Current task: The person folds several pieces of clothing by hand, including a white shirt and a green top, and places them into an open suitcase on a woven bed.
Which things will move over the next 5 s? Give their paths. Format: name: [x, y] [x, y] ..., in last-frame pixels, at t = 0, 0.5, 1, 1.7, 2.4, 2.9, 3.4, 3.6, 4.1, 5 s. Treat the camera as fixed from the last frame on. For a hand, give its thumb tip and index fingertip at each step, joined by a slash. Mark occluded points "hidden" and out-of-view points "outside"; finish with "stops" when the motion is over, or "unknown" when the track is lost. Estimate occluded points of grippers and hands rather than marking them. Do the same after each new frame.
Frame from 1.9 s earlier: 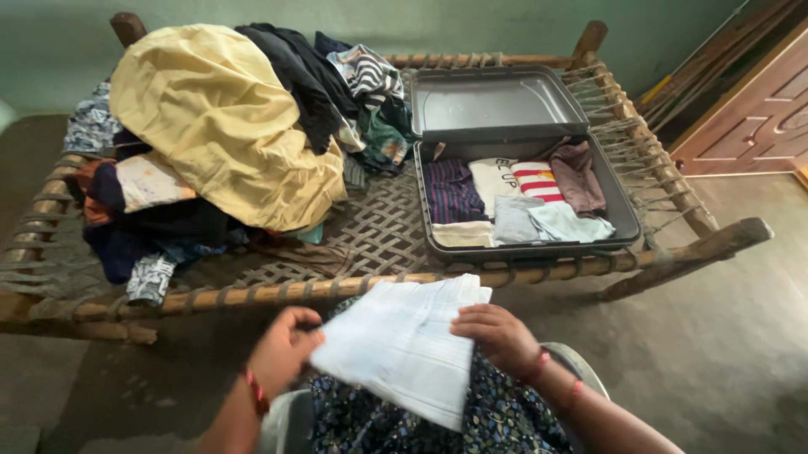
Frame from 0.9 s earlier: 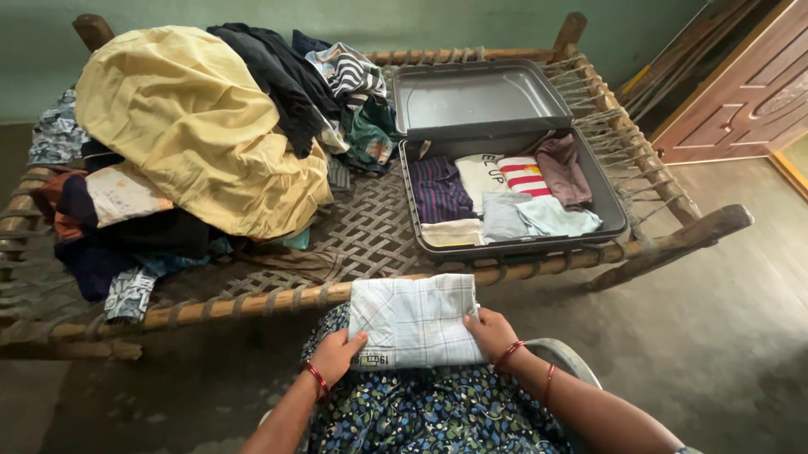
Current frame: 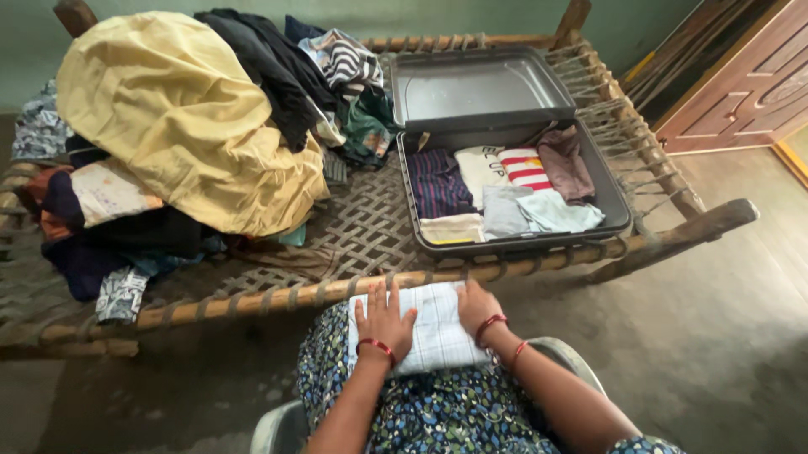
white checked shirt: [423, 328] [415, 328] [416, 328] [419, 336] [419, 338] [422, 341] [423, 342] [413, 357] [420, 353] [458, 164]
left hand: [415, 314]/[395, 283] [405, 311]/[392, 286] [416, 322]/[404, 306] [405, 317]/[387, 294] [413, 329]/[400, 304] [413, 330]/[401, 304] [345, 311]/[394, 288] [343, 312]/[404, 297] [370, 316]/[407, 301] [380, 263]/[415, 256]
right hand: [461, 287]/[467, 290] [425, 330]/[426, 325] [432, 321]/[429, 313] [431, 324]/[442, 291] [443, 305]/[448, 295] [438, 305]/[427, 303] [415, 388]/[390, 364] [426, 389]/[415, 361] [441, 319]/[440, 286] [479, 175]/[475, 167]

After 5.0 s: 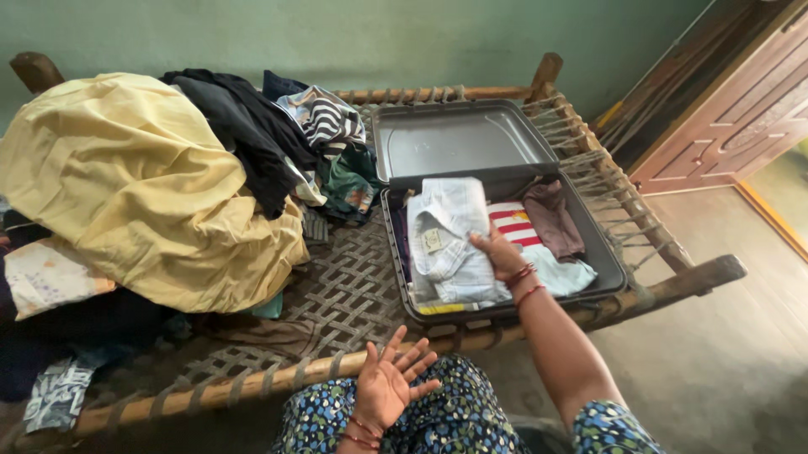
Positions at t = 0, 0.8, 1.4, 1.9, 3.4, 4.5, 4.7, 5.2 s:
white checked shirt: [451, 242] [435, 259] [433, 267] [447, 273] stops
black and white striped garment: [333, 122] [333, 122] [333, 122] [333, 122] [386, 315] [430, 386] [410, 409] [408, 421]
left hand: [368, 343]/[404, 329] [387, 345]/[412, 336] [388, 344]/[410, 335] [372, 335]/[389, 322] [367, 338]/[355, 329] [338, 386]/[337, 372] [319, 414]/[318, 399] [322, 423]/[310, 391]
right hand: [469, 238]/[463, 227] [446, 312]/[418, 266] [450, 323]/[414, 280] [417, 257]/[408, 241] [418, 350]/[416, 344] [514, 348]/[501, 330] [499, 375]/[488, 358] [506, 372]/[487, 354]

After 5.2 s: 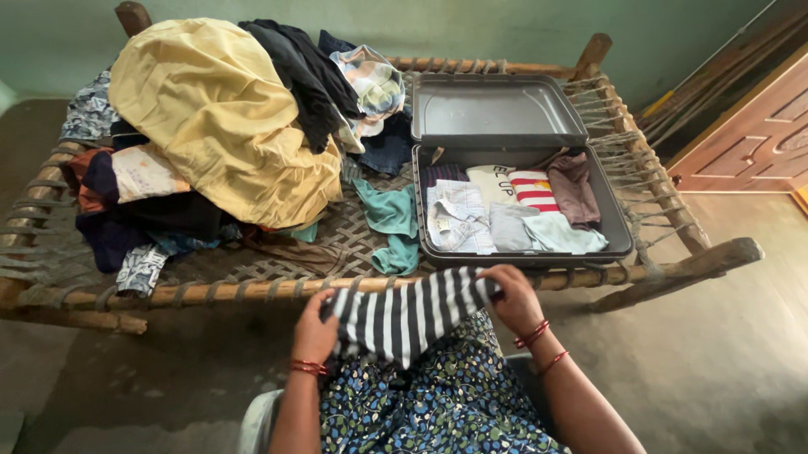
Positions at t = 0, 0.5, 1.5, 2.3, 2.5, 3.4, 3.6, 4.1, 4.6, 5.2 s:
black and white striped garment: [407, 315] [403, 341] [406, 338] [402, 334] [401, 330] [398, 338] [395, 338] [393, 348] [408, 360] [404, 357]
left hand: [337, 314]/[330, 290] [309, 332]/[305, 313] [355, 296]/[336, 293] [336, 290]/[329, 291] [322, 287]/[316, 289] [382, 312]/[352, 294] [363, 308]/[331, 291] [339, 312]/[300, 307] [416, 362]/[391, 330] [384, 372]/[382, 347]
right hand: [498, 296]/[483, 277] [509, 312]/[499, 301] [472, 301]/[474, 287] [474, 298]/[475, 294] [475, 296]/[476, 292] [439, 323]/[448, 295] [440, 322]/[449, 293] [440, 320]/[453, 293] [426, 354]/[437, 321] [461, 358]/[454, 327]

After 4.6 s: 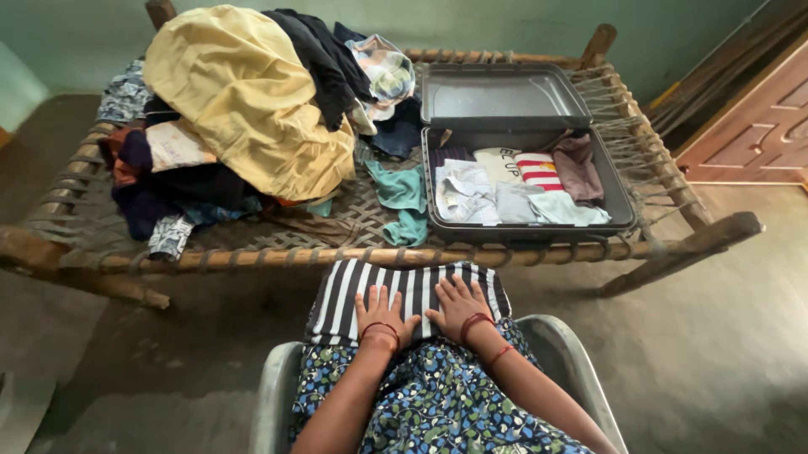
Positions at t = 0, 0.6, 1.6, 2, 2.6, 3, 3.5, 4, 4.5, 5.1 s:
black and white striped garment: [410, 300] [407, 295] [423, 300] [419, 313] [374, 315] [359, 321] [365, 324] [375, 314] [430, 263] [482, 114]
left hand: [419, 315]/[396, 288] [389, 324]/[388, 303] [376, 244]/[358, 226] [385, 283]/[369, 269] [305, 265]/[345, 260] [352, 291]/[332, 278] [351, 298]/[314, 303] [361, 287]/[342, 281] [399, 255]/[399, 244] [398, 247]/[399, 243]
right hand: [428, 310]/[440, 282] [461, 315]/[455, 288] [507, 250]/[510, 229] [500, 271]/[503, 255] [367, 272]/[360, 259] [373, 312]/[367, 284] [396, 308]/[405, 293] [412, 296]/[400, 293] [465, 241]/[461, 217] [479, 126]/[503, 114]

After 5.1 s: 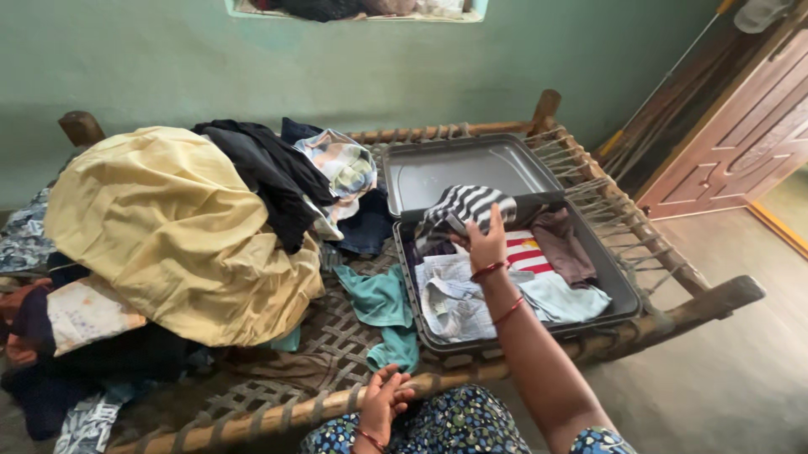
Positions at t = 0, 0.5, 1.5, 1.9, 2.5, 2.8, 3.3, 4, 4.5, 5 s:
black and white striped garment: [462, 214] [439, 258] [445, 263] stops
teal green printed T-shirt: [383, 310] [383, 310] [383, 310] [379, 313] [385, 363] [415, 375] [408, 376] [409, 377] [410, 372] [420, 372]
left hand: [395, 377]/[394, 368] [399, 379]/[399, 370] [403, 379]/[396, 367] [402, 376]/[394, 365] [350, 373]/[377, 361] [357, 375]/[342, 374] [415, 384]/[388, 354] [475, 419]/[453, 381] [461, 444]/[447, 404] [352, 366]/[348, 348]
right hand: [464, 231]/[485, 211] [440, 275]/[451, 260] [417, 290]/[418, 270] [394, 283]/[397, 282] [437, 374]/[428, 374] [484, 407]/[475, 402] [474, 411]/[465, 402] [473, 408]/[465, 401] [470, 407]/[460, 396] [497, 383]/[490, 369]

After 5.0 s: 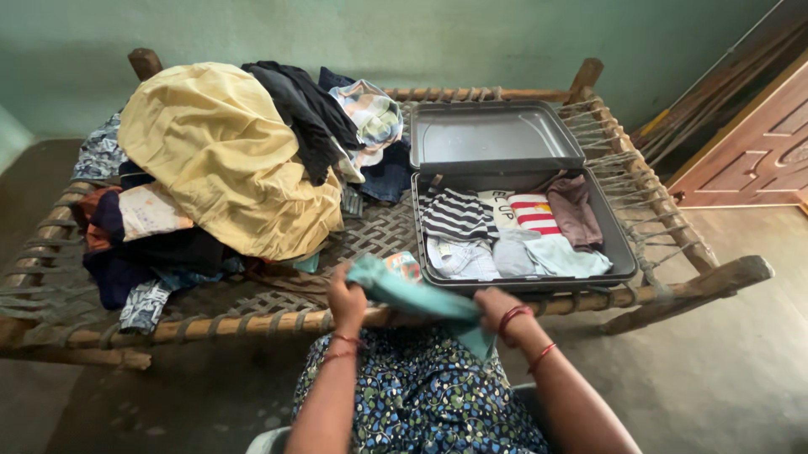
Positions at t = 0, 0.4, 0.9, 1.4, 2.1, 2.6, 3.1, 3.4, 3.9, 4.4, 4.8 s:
teal green printed T-shirt: [417, 298] [399, 236] [406, 336] [394, 372] [390, 374] [380, 375] [420, 343] [418, 342] [437, 341] [439, 290] [424, 300]
left hand: [357, 278]/[355, 263] [260, 155]/[255, 134] [378, 197]/[381, 180] [490, 295]/[488, 286] [509, 310]/[505, 302] [508, 323]/[512, 311] [383, 327]/[391, 324] [328, 340]/[322, 335] [350, 399]/[344, 389] [279, 280]/[290, 272] [279, 327]/[302, 319]
right hand: [485, 317]/[480, 305] [548, 246]/[543, 233] [528, 305]/[516, 279] [515, 308]/[513, 282] [519, 327]/[521, 308] [520, 332]/[518, 321] [576, 291]/[583, 287] [581, 284]/[585, 282] [575, 280]/[580, 277] [591, 277]/[595, 267] [575, 311]/[570, 302]

